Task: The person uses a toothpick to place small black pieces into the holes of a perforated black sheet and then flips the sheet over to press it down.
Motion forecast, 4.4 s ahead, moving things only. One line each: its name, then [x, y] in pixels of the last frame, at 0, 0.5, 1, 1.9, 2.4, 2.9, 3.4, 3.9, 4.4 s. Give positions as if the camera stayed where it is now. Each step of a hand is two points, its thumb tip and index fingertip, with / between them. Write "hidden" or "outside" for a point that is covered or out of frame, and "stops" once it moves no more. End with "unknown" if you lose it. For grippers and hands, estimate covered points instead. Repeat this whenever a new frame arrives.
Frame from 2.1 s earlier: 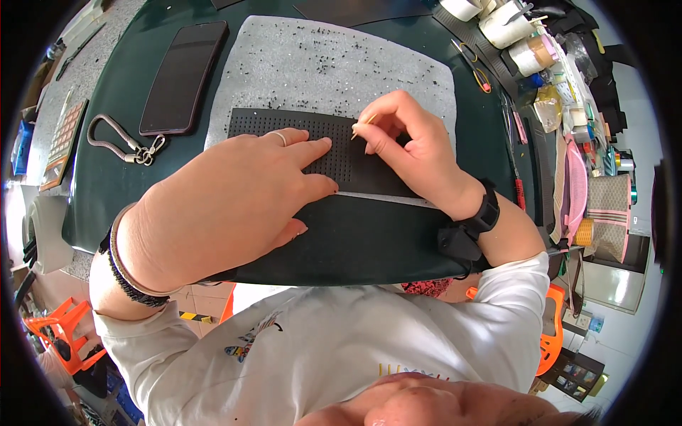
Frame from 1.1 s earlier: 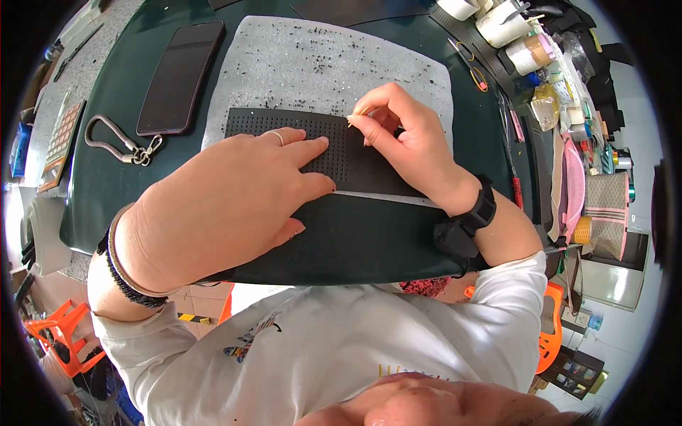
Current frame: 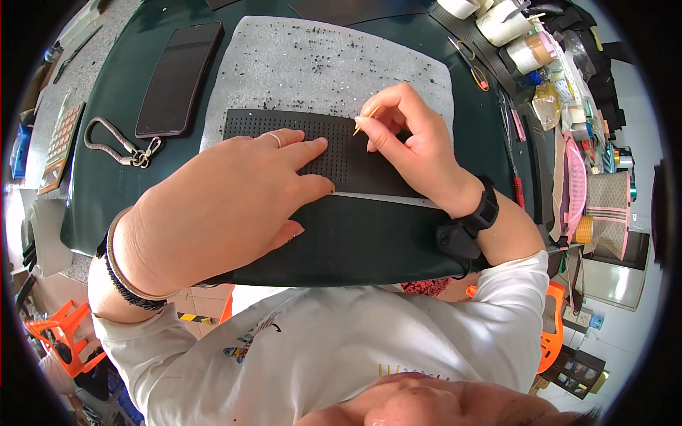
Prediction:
wooden toothpick: [363, 121] [362, 129] [362, 136] [359, 153] [361, 151] [361, 158] [360, 165] [356, 173] [392, 144]
right hand: [358, 125]/[368, 115] [355, 133]/[363, 125] [357, 140]/[366, 131] [354, 157]/[361, 144] [355, 158]/[363, 145] [356, 164]/[361, 153] [355, 172]/[361, 160] [354, 177]/[358, 165] [386, 150]/[391, 137]

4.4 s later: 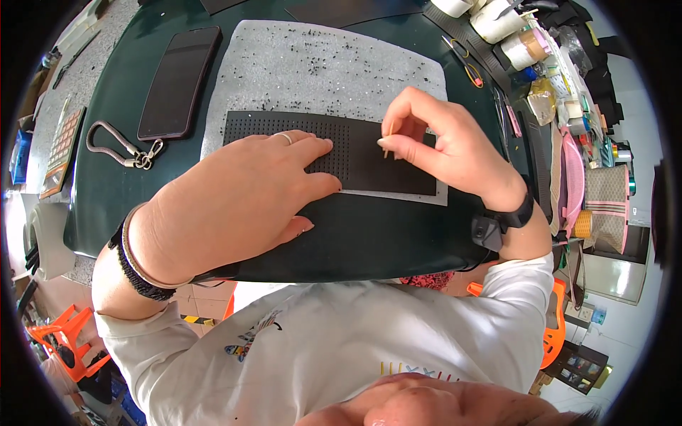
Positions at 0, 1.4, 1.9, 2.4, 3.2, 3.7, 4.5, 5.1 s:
wooden toothpick: [388, 142] [359, 163] [367, 145] [363, 149] [366, 128] [363, 122] [366, 121] [365, 133]
right hand: [382, 147]/[387, 135] [361, 167]/[361, 160] [365, 154]/[365, 144] [360, 155]/[364, 145] [360, 137]/[363, 128] [359, 128]/[366, 119] [361, 128]/[368, 118] [361, 138]/[369, 127]

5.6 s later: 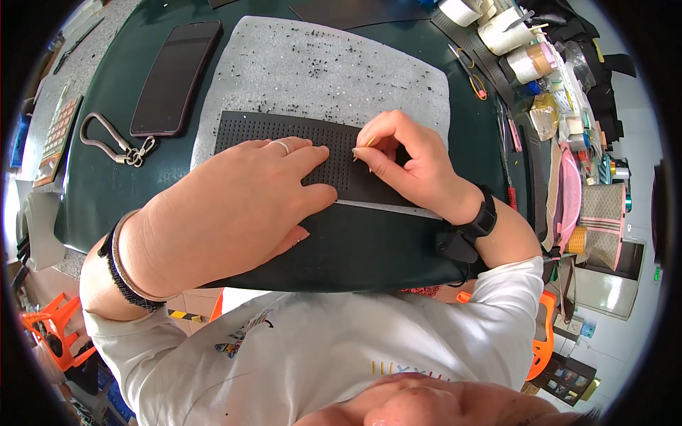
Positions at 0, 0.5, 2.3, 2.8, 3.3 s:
wooden toothpick: [363, 149] [362, 159] [363, 181] [364, 172] [366, 159]
right hand: [360, 156]/[367, 146] [359, 167]/[366, 158] [362, 185]/[367, 176] [364, 177]/[369, 169] [363, 165]/[369, 157]

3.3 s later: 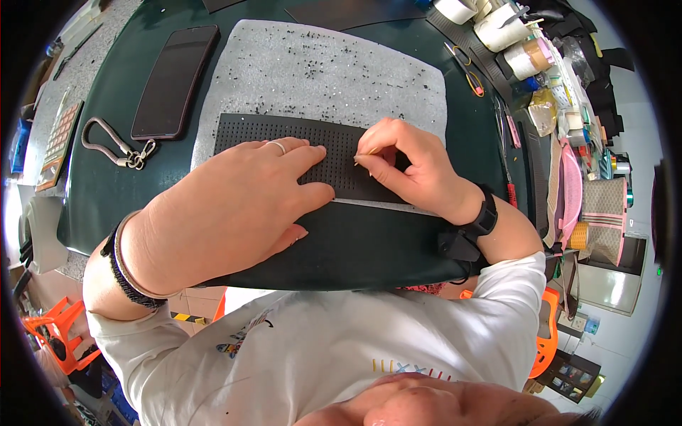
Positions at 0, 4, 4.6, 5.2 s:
wooden toothpick: [363, 158] [369, 156] [384, 129] [388, 150]
right hand: [361, 164]/[366, 156] [366, 159]/[375, 150] [379, 130]/[387, 122] [385, 153]/[392, 147]

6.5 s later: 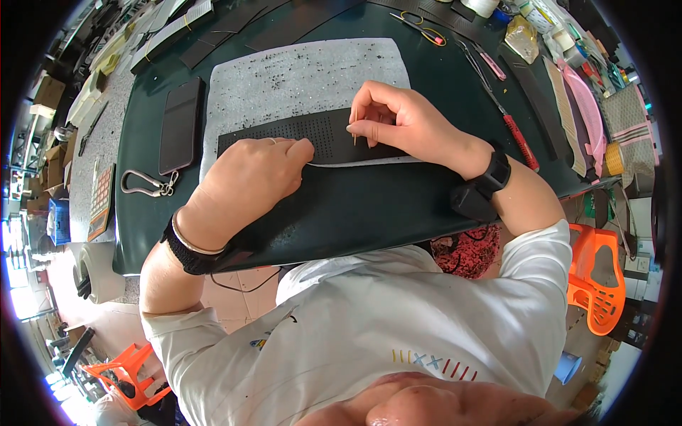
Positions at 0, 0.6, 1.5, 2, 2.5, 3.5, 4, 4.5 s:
wooden toothpick: [355, 130] [347, 134] [348, 148] [347, 156] [349, 153] [355, 159] stops
perforated black sheet: [317, 141] [316, 146] [315, 158] stops
left hand: [291, 167]/[286, 164] [301, 187]/[305, 174] [308, 190]/[321, 171] stops
right hand: [351, 133]/[359, 126] [343, 141]/[350, 133] [350, 155]/[348, 144] [349, 158]/[347, 149] [350, 160]/[352, 151] [356, 166]/[355, 155] stops

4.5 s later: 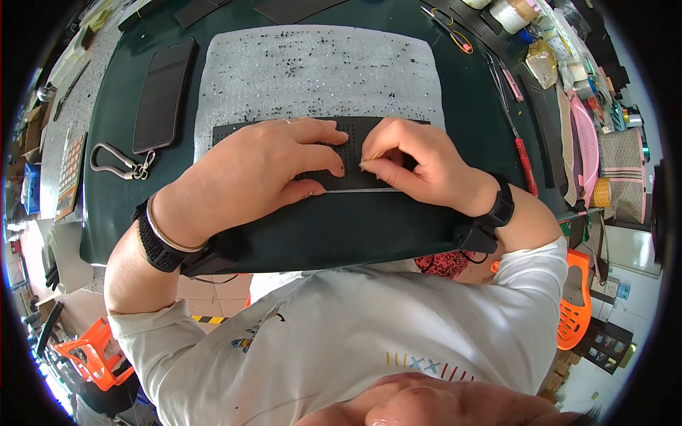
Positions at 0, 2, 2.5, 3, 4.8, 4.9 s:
wooden toothpick: [369, 162] [372, 146] [373, 146] [373, 139] [371, 122] [369, 123]
right hand: [368, 170]/[371, 159] [369, 152]/[373, 141] [371, 148]/[376, 137] [371, 145]/[375, 134] [369, 129]/[373, 120] [368, 128]/[372, 120]

